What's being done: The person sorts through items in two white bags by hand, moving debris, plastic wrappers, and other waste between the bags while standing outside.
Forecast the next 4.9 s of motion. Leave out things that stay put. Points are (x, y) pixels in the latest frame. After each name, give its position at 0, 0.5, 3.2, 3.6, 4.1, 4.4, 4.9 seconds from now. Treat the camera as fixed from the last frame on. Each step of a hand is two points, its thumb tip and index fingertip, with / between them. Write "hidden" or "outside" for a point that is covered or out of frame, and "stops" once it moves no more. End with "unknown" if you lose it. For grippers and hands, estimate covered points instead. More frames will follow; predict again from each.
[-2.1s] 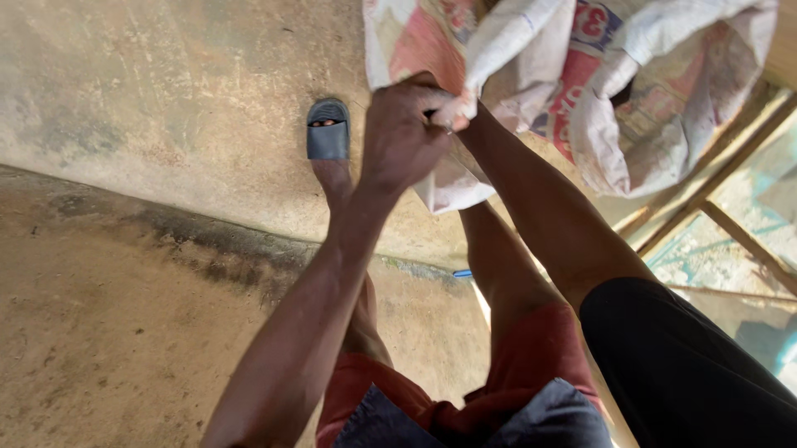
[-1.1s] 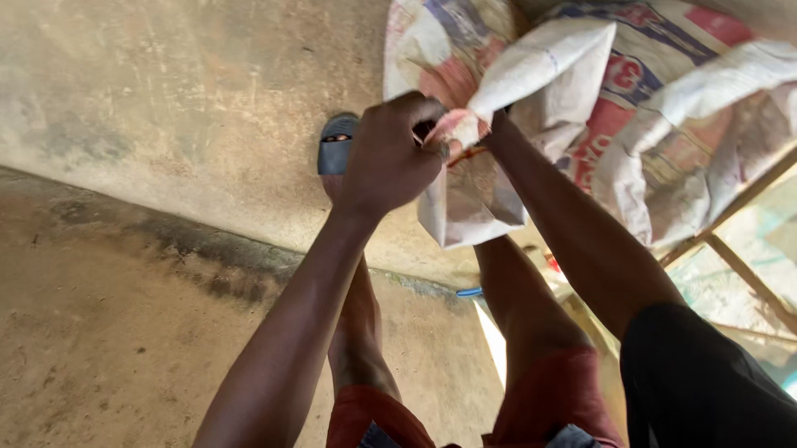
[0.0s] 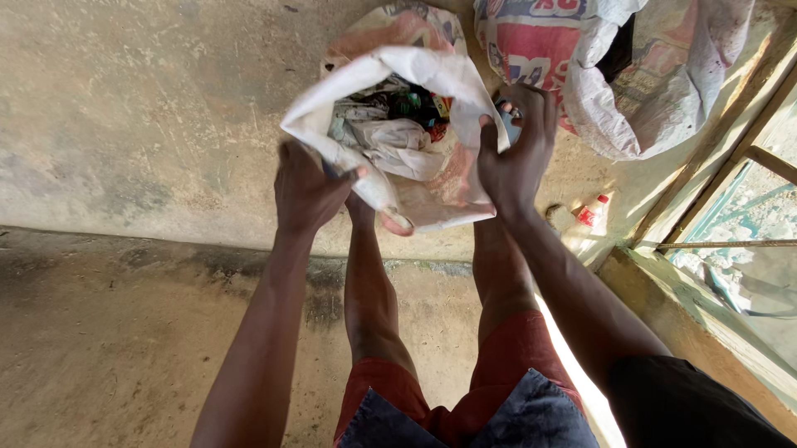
white woven sack with torn pink corner: (398, 124) (409, 124) (351, 118) (352, 117) (355, 118) (335, 123) (398, 105)
thin twig: hidden hidden hidden (483, 85) (485, 84) (458, 97) (388, 130)
left hand: (363, 169)/(308, 136) (328, 68)/(319, 47) (283, 194)/(265, 190) (290, 197)/(263, 187) (308, 203)/(283, 188) (330, 214)/(299, 182) (373, 198)/(354, 161)
right hand: (488, 127)/(498, 105) (371, 125)/(343, 83) unknown

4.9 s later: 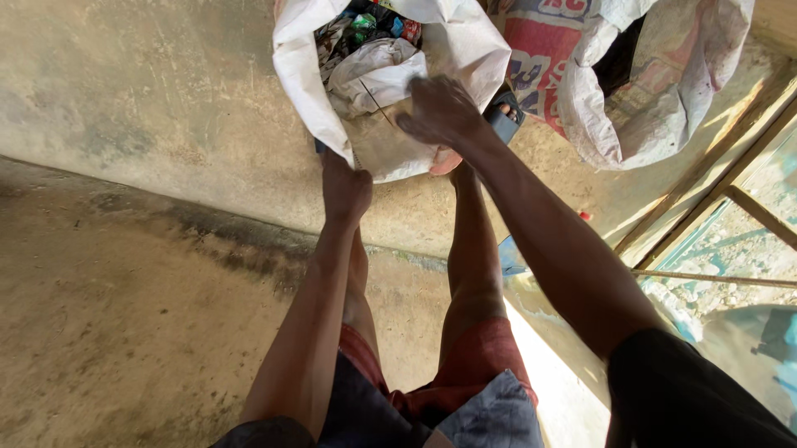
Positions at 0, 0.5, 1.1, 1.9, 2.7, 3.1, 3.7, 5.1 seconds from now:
white woven sack with torn pink corner: (386, 75) (399, 60) (425, 45) (414, 44) (412, 29) (412, 29) (478, 66) (480, 23)
crumpled dirty clear plastic wrappers: hidden hidden hidden hidden hidden (643, 58) (725, 139) (425, 53)
left hand: (356, 172)/(340, 131) (342, 69)/(323, 52) (338, 49)/(310, 44) (357, 127)/(323, 110) (345, 140)/(324, 135) (349, 132)/(315, 119) (388, 61)/(372, 43) (396, 141)/(370, 125)
right hand: (400, 120)/(417, 104) (479, 94)/(481, 99) (479, 88)/(501, 105) (598, 29)/(592, 32) (542, 20)/(550, 10) (656, 64)/(657, 49) (698, 133)/(726, 98) (543, 32)/(543, 30)

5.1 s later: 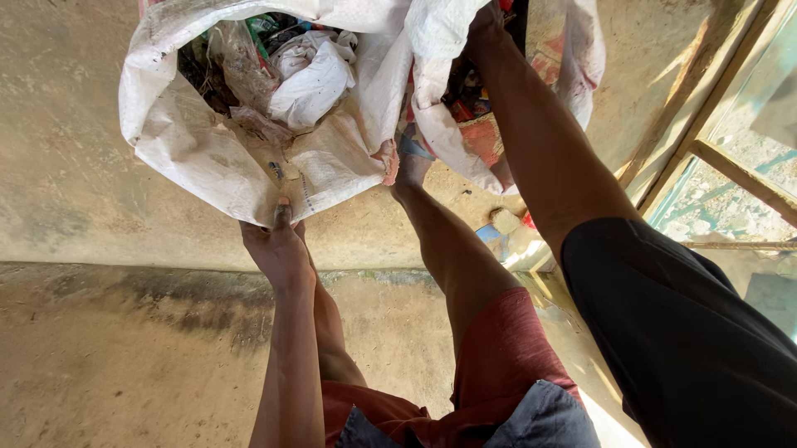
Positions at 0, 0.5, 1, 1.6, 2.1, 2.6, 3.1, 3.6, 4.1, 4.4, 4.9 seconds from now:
white woven sack with torn pink corner: (268, 100) (245, 121) (292, 155) (212, 136) (212, 136) (212, 136) (212, 136) (305, 136) (265, 127) (228, 134) (228, 134)
bright green plastic wrapper: hidden (491, 66) (381, 180) (202, 86) stops
dirty dark plastic bag with green sachet: hidden hidden hidden hidden hidden (500, 18) (560, 87) (334, 109) (216, 99) stops
left hand: (285, 203)/(258, 189) (273, 204)/(239, 188) (282, 193)/(240, 166) (327, 222)/(291, 202) (416, 230)/(399, 215) (390, 232)/(376, 218) (306, 212)/(266, 197) (229, 61)/(188, 26) (217, 133)/(152, 120) (345, 233)/(297, 220) (419, 197)/(396, 181)
right hand: (451, 27)/(452, 24) (478, 26)/(480, 20) (405, 137)/(408, 124) (495, 67)/(493, 57) (487, 40)/(487, 37) (503, 2)/outside (596, 96)/(595, 81) (411, 114)/(417, 93) (527, 37)/(522, 29) (487, 51)/(486, 46) (489, 46)/(493, 37)

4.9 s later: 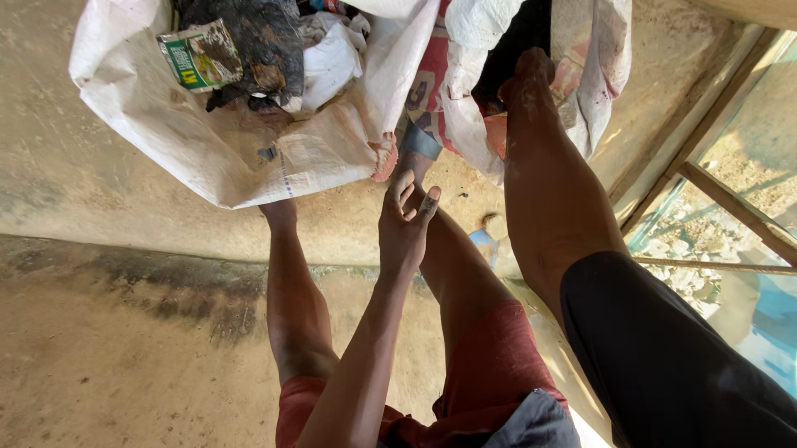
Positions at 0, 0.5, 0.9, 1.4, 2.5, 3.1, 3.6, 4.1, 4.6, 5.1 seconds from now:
white woven sack with torn pink corner: (249, 93) (249, 93) (249, 93) (249, 93) (263, 97) (249, 98) (316, 69) (302, 76) (253, 82) (253, 82)
white cement sack with red and blue print: (526, 81) (526, 81) (530, 87) (521, 77) (521, 77) (521, 77) (521, 77) (521, 77) (521, 77) (511, 110)
crumpled black plastic bag: hidden hidden (531, 32) (615, 101) hidden hidden hidden hidden (242, 23) (242, 23)
left hand: (434, 191)/(406, 173) (480, 141)/(440, 117) (488, 135)/(460, 118) (441, 191)/(422, 172) (272, 169)/(245, 123) (221, 85)/(142, 71) (231, 0)/(234, 18) (219, 18)/(210, 27) (434, 167)/(403, 136) (473, 173)/(456, 164)
right hand: (505, 54)/(509, 45) (507, 51)/(516, 40) (501, 43)/(515, 31) (614, 126)/(619, 110) (269, 73)/(255, 42) (260, 79)/(245, 47) (280, 44)/(290, 41) (297, 48)/(301, 33) (501, 100)/(487, 98) (481, 59)/(483, 57)

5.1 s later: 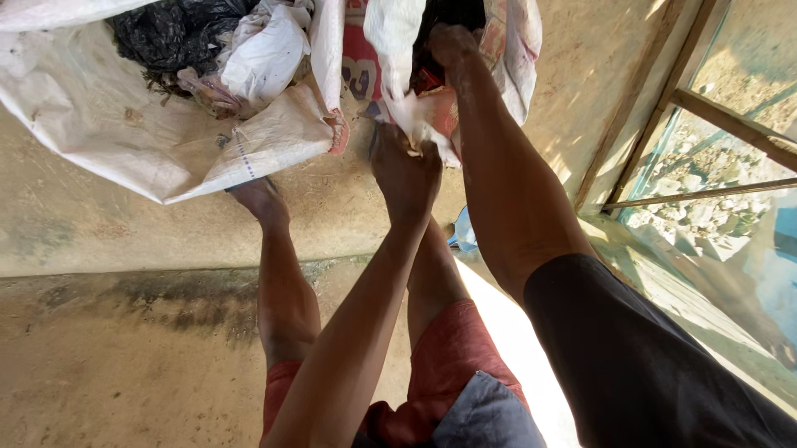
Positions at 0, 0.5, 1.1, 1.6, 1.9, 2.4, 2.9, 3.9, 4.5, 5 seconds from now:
white woven sack with torn pink corner: (174, 87) (174, 87) (174, 87) (174, 87) (174, 87) (174, 87) (174, 87) (164, 120) (90, 91) (90, 91)
blue and red tube bunched with black plastic: hidden hidden hidden hidden hidden (454, 18) (475, 49) (220, 67) (140, 94) (140, 94)
left hand: (422, 140)/(403, 135) (430, 161)/(417, 158) (432, 166)/(417, 164) (436, 152)/(420, 156) (437, 150)/(421, 154) (431, 148)/(416, 151) (435, 141)/(414, 135) (264, 175)/(273, 164) (416, 147)/(395, 152) (413, 130)/(391, 136)
right hand: (420, 25)/(424, 22) (412, 47)/(419, 39) (408, 53)/(415, 39) (421, 45)/(427, 26) (414, 51)/(416, 31) (413, 56)/(416, 35) (493, 48)/(507, 35) (194, 102)/(174, 63) (456, 34)/(447, 29) unknown

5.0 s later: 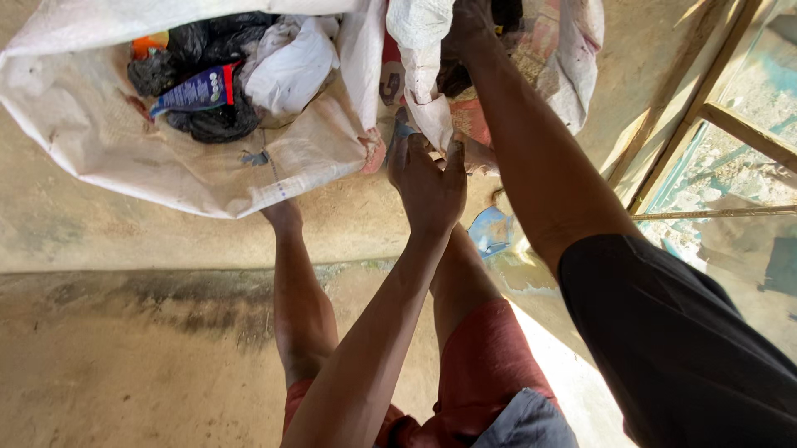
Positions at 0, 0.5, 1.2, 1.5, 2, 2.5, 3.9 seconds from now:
white woven sack with torn pink corner: (199, 100) (199, 100) (199, 100) (199, 100) (199, 100) (124, 167) (134, 147)
brown cardboard scrap: hidden hidden hidden hidden (508, 31) (292, 91) hidden
left hand: (459, 138)/(436, 142) (452, 139)/(429, 130) (454, 133)/(434, 121) (455, 133)/(434, 121) (455, 143)/(427, 142) (278, 168)/(283, 163) (300, 205)/(315, 209)

